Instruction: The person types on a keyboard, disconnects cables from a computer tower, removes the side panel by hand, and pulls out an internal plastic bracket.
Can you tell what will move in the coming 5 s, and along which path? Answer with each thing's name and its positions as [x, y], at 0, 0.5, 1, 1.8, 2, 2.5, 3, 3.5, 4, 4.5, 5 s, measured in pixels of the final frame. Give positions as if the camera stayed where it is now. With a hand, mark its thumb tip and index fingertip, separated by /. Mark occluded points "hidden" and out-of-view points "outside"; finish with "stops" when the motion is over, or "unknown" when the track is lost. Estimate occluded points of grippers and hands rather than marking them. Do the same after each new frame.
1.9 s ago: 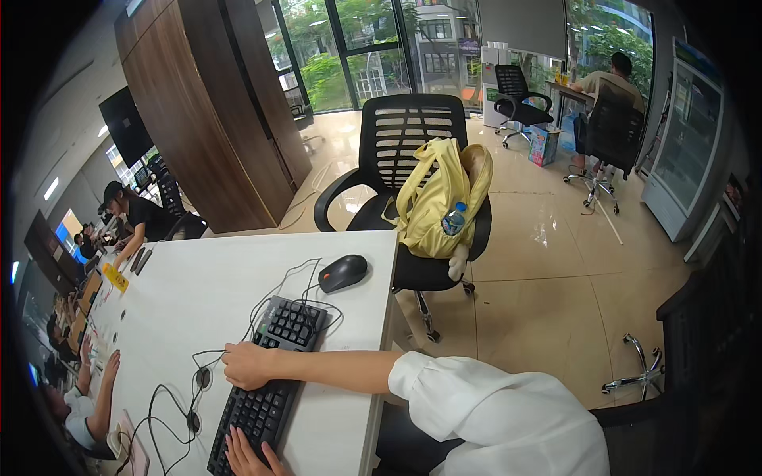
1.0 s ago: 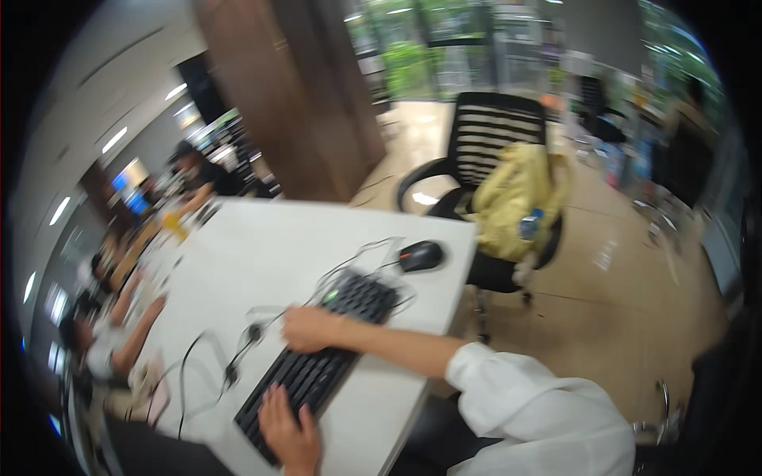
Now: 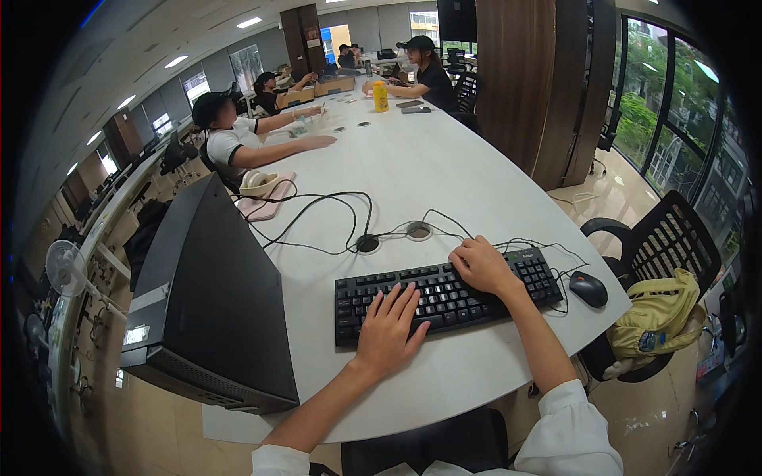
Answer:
right hand: [454, 257]/[456, 260] [454, 257]/[457, 261] [454, 257]/[457, 261] [456, 256]/[458, 255] [434, 292]/[429, 255] [432, 337]/[405, 280] [417, 320]/[400, 277] [408, 333]/[394, 280] [408, 307]/[394, 269] [393, 337]/[374, 330] [371, 379]/[349, 360]

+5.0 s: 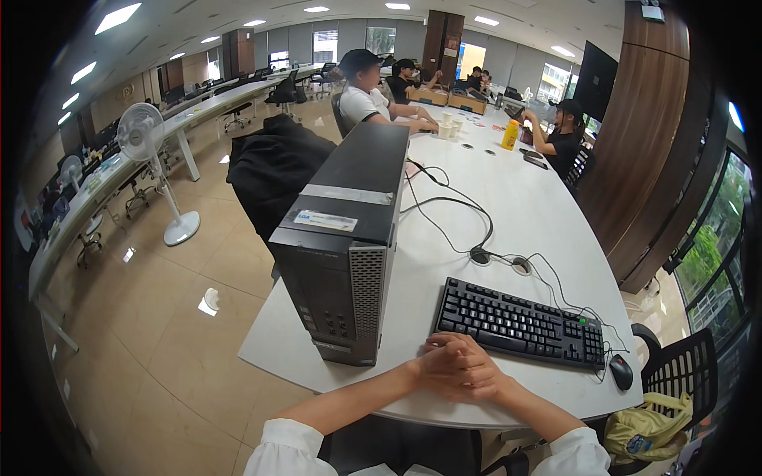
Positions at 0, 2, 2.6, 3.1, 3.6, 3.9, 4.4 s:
black computer tower: [345, 244] [357, 234] [362, 204] [362, 204] [363, 208] stops
left hand: [546, 351]/[552, 343] [371, 266]/[336, 212] [240, 217]/[292, 185] [266, 244]/[314, 205] [253, 240]/[302, 207] [250, 238]/[301, 207] [256, 250]/[301, 201]
right hand: [447, 368]/[431, 344] [424, 327]/[415, 313] [310, 287]/[294, 236] [310, 289]/[299, 244] [307, 301]/[297, 245] [305, 300]/[297, 245] [317, 299]/[315, 243]

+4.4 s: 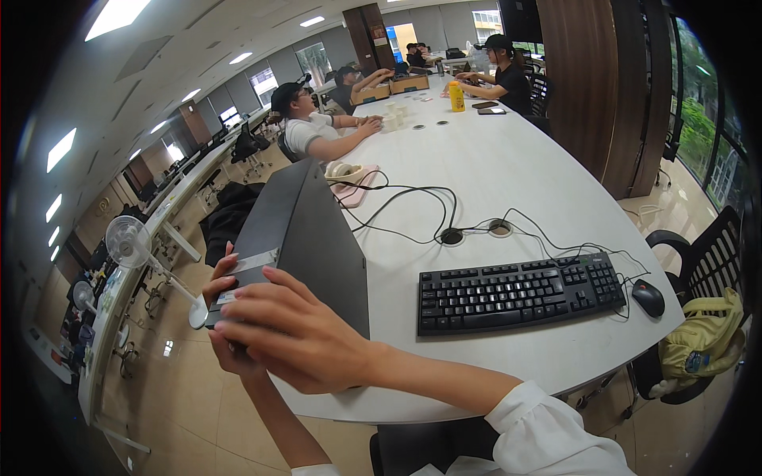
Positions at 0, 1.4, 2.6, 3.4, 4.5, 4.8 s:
black computer tower: [300, 253] [284, 273] [290, 274] [292, 264] stops
black USB mouse cable: [527, 223] [527, 223] [527, 223] [527, 223] [511, 219] [514, 219]
left hand: [207, 331]/[229, 278] [241, 326]/[172, 294] [174, 309]/[177, 273] [168, 262]/[180, 248] [174, 251]/[188, 237] [175, 251]/[191, 238]
right hand: [257, 354]/[226, 319] [364, 222]/[370, 250] [384, 306]/[391, 276] [401, 315]/[401, 297] [398, 265]/[401, 262] [403, 267]/[406, 268]

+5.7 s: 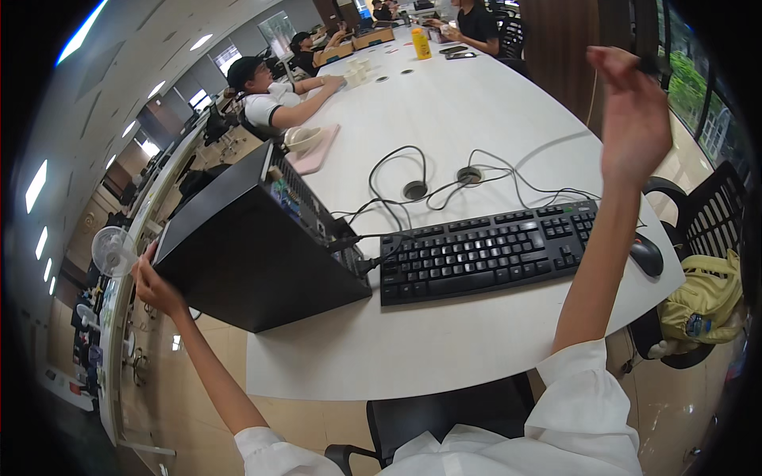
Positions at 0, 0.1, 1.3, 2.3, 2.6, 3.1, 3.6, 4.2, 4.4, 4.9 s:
black USB mouse cable: [542, 149] [574, 174] [620, 164] [493, 162] [473, 155] [467, 157] [488, 169] [620, 154] [642, 163] [588, 153]
left hand: [138, 259]/[150, 242] [139, 259]/[150, 242] [463, 225]/[468, 221] [456, 161]/[453, 167] [459, 155]/[461, 163] [458, 154]/[467, 151] [462, 167]/[472, 144] [416, 201]/[428, 197] [438, 205]/[445, 195] [479, 249]/[470, 247]
right hand: [645, 81]/[615, 65] [700, 128]/[681, 102] [728, 257]/[717, 220] [545, 182]/[531, 157] [496, 164]/[493, 158] [481, 160]/[475, 156] [477, 145]/[491, 158] [731, 181]/[725, 156] unknown

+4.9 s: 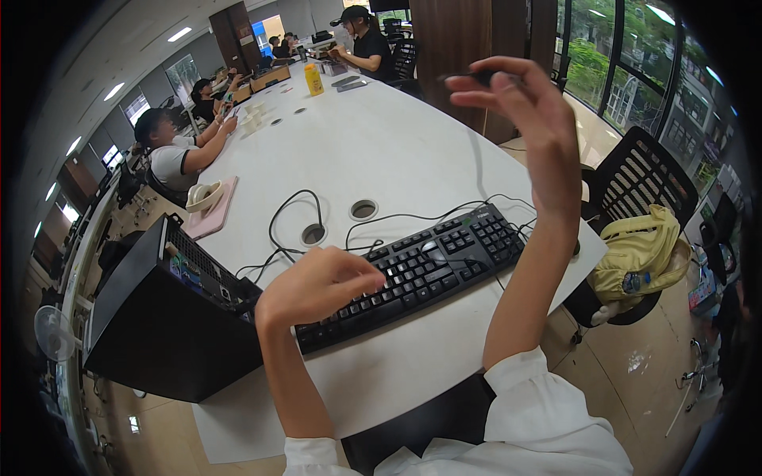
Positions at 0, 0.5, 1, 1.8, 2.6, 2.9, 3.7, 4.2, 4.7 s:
black USB mouse cable: [479, 161] [349, 181] [348, 187] [322, 158] [295, 76] [296, 79] [356, 144] [273, 191] [282, 211]
left hand: [378, 282]/[371, 281] [325, 178]/[379, 192] [282, 173]/[324, 168] [175, 222]/[196, 176] [323, 174]/[349, 169] [329, 178]/[334, 162] [396, 202]/[406, 195] [265, 179]/[287, 196] [230, 193]/[247, 172]
right hand: [498, 79]/[472, 70] [379, 240]/[354, 219] [400, 218]/[387, 196] [467, 175]/[473, 167] [415, 132]/[401, 112] [378, 166]/[371, 153] [360, 172]/[368, 173] [404, 256]/[371, 220] [440, 231]/[429, 221]

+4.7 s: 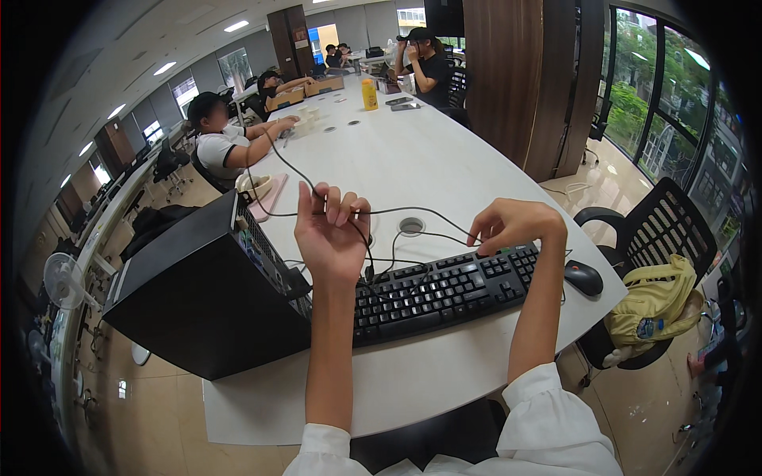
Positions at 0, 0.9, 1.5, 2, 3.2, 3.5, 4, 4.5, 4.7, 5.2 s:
black USB mouse cable: [345, 212] [387, 176] [422, 175] [439, 212] [383, 214] [385, 203] [415, 201] [406, 209] [392, 209] [427, 173]
left hand: [300, 185]/[321, 169] [380, 183]/[400, 194] [441, 204]/[410, 190] [468, 228]/[453, 225] [373, 197]/[378, 169] [396, 189]/[412, 181] [449, 211]/[449, 203] [390, 185]/[414, 198] [407, 193]/[395, 205] [438, 221]/[409, 203]
right hand: [483, 255]/[473, 245] [505, 184]/[498, 189] [481, 155]/[465, 143] [415, 207]/[382, 167] [478, 241]/[470, 223] [481, 193]/[474, 190] [465, 193]/[450, 185] [507, 154]/[489, 139] [534, 144]/[526, 121] [435, 190]/[424, 168]

